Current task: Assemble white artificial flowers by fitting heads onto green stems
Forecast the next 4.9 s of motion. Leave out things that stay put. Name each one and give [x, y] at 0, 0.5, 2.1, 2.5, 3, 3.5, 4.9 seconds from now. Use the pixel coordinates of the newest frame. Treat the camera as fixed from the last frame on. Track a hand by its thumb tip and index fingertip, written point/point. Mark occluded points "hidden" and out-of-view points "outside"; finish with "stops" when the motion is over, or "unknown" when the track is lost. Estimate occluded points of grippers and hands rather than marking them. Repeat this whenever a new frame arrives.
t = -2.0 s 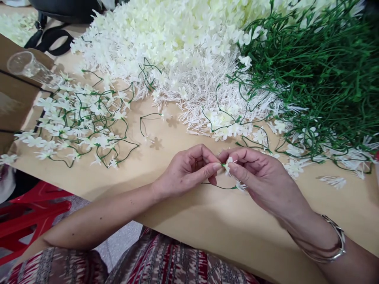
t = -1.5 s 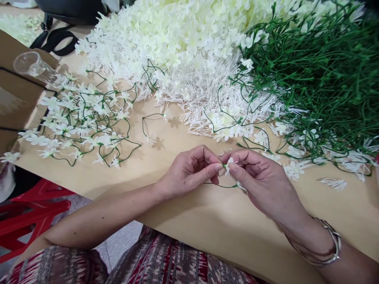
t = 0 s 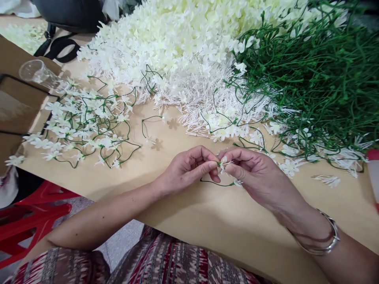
left hand: [223, 166]/[217, 168] [222, 165]/[215, 168] [164, 120]/[160, 120] [194, 151]/[201, 147] [210, 133]/[215, 127] [223, 160]/[225, 159] [217, 151]/[215, 154]
right hand: [222, 166]/[221, 167] [219, 163]/[222, 167] [231, 155]/[226, 154] [215, 174]/[209, 174] [223, 158]/[216, 155] [225, 167]/[222, 170] [241, 125]/[237, 129]

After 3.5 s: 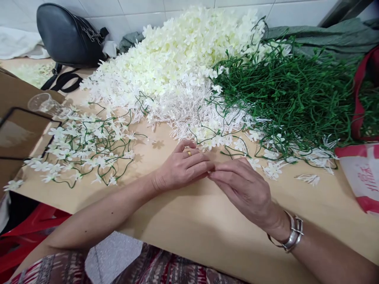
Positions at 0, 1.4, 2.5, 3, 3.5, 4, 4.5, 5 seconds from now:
bent green stem: hidden hidden [215, 185] [204, 183] stops
white flower petal piece: hidden hidden hidden [202, 167] [203, 159] [203, 151] [209, 151] [207, 151]
white plastic stamen: hidden hidden hidden [243, 126] [219, 140] [209, 152] stops
left hand: [212, 169]/[213, 167] [205, 160]/[205, 163] [215, 192]/[219, 186] [200, 157]/[198, 153] [200, 157]/[200, 159] [210, 153]/[196, 154] [210, 156]/[204, 158] [209, 155]/[206, 154]
right hand: [214, 175]/[211, 178] [227, 135]/[224, 139] [230, 144]/[226, 144] [245, 129]/[240, 133] [222, 142]/[219, 141] [209, 156]/[211, 152] [210, 156]/[212, 148] [211, 153]/[208, 155]

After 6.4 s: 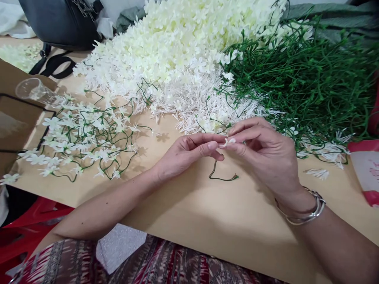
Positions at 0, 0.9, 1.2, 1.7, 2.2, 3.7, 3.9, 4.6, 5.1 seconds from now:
bent green stem: [212, 177] [205, 176] [207, 173] [204, 162] [209, 159] [207, 164] [206, 167] [206, 168] [206, 171]
white flower petal piece: [226, 143] [241, 132] [233, 139] [232, 144] [227, 149] [223, 147] stops
white plastic stamen: [229, 141] [243, 131] [235, 137] [234, 143] [228, 147] [224, 147] stops
left hand: [222, 149]/[225, 148] [214, 156]/[212, 155] [217, 153]/[215, 155] [224, 147]/[216, 143] [228, 153]/[221, 149] [226, 151]/[218, 152] [226, 151]/[217, 153] [224, 152]/[216, 156] [227, 154]/[216, 157]
right hand: [225, 142]/[229, 146] [229, 135]/[240, 136] [229, 137]/[232, 137] [229, 143]/[231, 144] [224, 147]/[229, 148] [219, 151]/[227, 144] [218, 149]/[224, 148] [215, 152]/[222, 154] [218, 152]/[225, 152]

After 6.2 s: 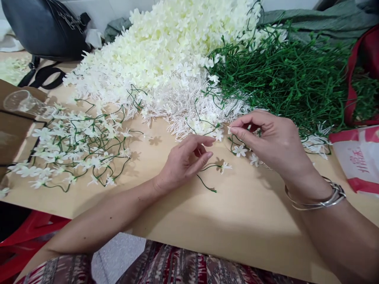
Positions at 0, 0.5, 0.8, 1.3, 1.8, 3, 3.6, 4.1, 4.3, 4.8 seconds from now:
thin green stem: hidden [214, 159] [214, 159] [214, 159] [214, 159] [214, 159] [214, 159] [214, 159] [214, 159] [216, 150]
white flower petal piece: hidden [208, 140] [193, 137] [195, 138] [194, 137] [207, 143] [207, 143] [215, 141] [238, 122] [233, 125]
white plastic stamen: hidden hidden hidden hidden [239, 123] [211, 143] [210, 144] [222, 137] [250, 115] [242, 119]
left hand: [212, 154]/[215, 144] [207, 145]/[201, 147] [200, 138]/[192, 135] [204, 139]/[197, 139] [202, 137]/[198, 138] [210, 143]/[207, 143] [208, 144]/[206, 139] [212, 151]/[208, 138] [218, 163]/[218, 157] [212, 155]/[212, 151]
right hand: [230, 129]/[229, 133] [220, 135]/[222, 137] [237, 136]/[236, 143] [235, 141]/[237, 146] [235, 127]/[230, 126] [213, 146]/[212, 151] [211, 147]/[212, 144] [217, 139]/[220, 139] [236, 119]/[242, 121] [232, 122]/[238, 124]

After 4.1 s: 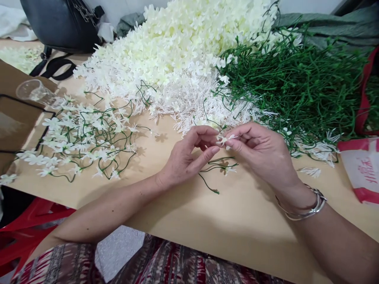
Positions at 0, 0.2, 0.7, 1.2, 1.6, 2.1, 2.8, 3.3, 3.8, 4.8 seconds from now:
bent green stem: [200, 174] [200, 174] [200, 174] [200, 174] [214, 160] [209, 157] [206, 162] [205, 164] [200, 162] [200, 162]
thin green stem: [220, 159] [220, 159] [222, 150] [219, 151] [210, 149] [215, 147] [211, 153] [214, 146] stops
white flower petal piece: [223, 140] [249, 122] [245, 125] [243, 125] [236, 139] [227, 148] [219, 151] [224, 146] [219, 148] [219, 147]
white plastic stamen: [231, 137] [261, 117] [253, 120] [252, 120] [241, 133] [232, 143] [223, 147] [229, 141] [223, 144] [223, 143]
left hand: [220, 150]/[217, 137] [224, 163]/[225, 156] [218, 155]/[218, 151] [224, 194]/[219, 194] [223, 155]/[222, 151] [219, 149]/[216, 147] [222, 153]/[212, 148] [223, 154]/[217, 142] [221, 150]/[213, 152] [222, 149]/[214, 151]
right hand: [226, 139]/[228, 139] [246, 119]/[253, 122] [241, 123]/[248, 124] [240, 122]/[248, 124] [233, 135]/[234, 136] [223, 146]/[225, 148] [212, 151]/[219, 152] [219, 146]/[222, 146] [215, 147]/[218, 148] [215, 145]/[217, 145]

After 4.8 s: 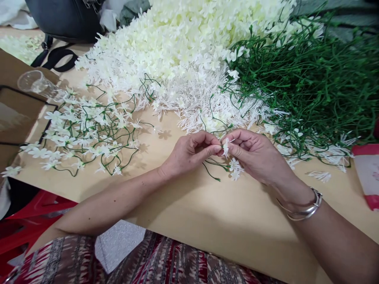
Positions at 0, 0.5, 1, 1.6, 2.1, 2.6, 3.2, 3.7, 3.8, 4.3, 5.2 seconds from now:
bent green stem: [204, 163] [204, 163] [209, 170] [193, 158] [202, 158] [202, 162] stops
thin green stem: [219, 147] [191, 154] [159, 162] stops
white flower petal piece: [226, 148] [184, 152] [138, 156] stops
white plastic stamen: hidden hidden hidden hidden [250, 123] [245, 125] [240, 127] [237, 133] [233, 136] [227, 140] [233, 137]
left hand: [228, 150]/[219, 150] [159, 91]/[193, 105] [221, 166]/[217, 161] [205, 158]/[202, 160] [211, 155]/[211, 156] [215, 144]/[216, 139] [217, 140]/[219, 138] [224, 141]/[221, 139] [225, 142]/[219, 141] [220, 138]/[214, 127] [222, 141]/[215, 144]
right hand: [221, 145]/[223, 144] [238, 129]/[232, 131] [226, 152]/[230, 153] [242, 145]/[242, 152] [247, 129]/[244, 124] [249, 125]/[245, 129] [241, 129]/[249, 129] [237, 134]/[241, 134] [234, 137]/[240, 137] [229, 143]/[232, 148] [234, 140]/[239, 141]

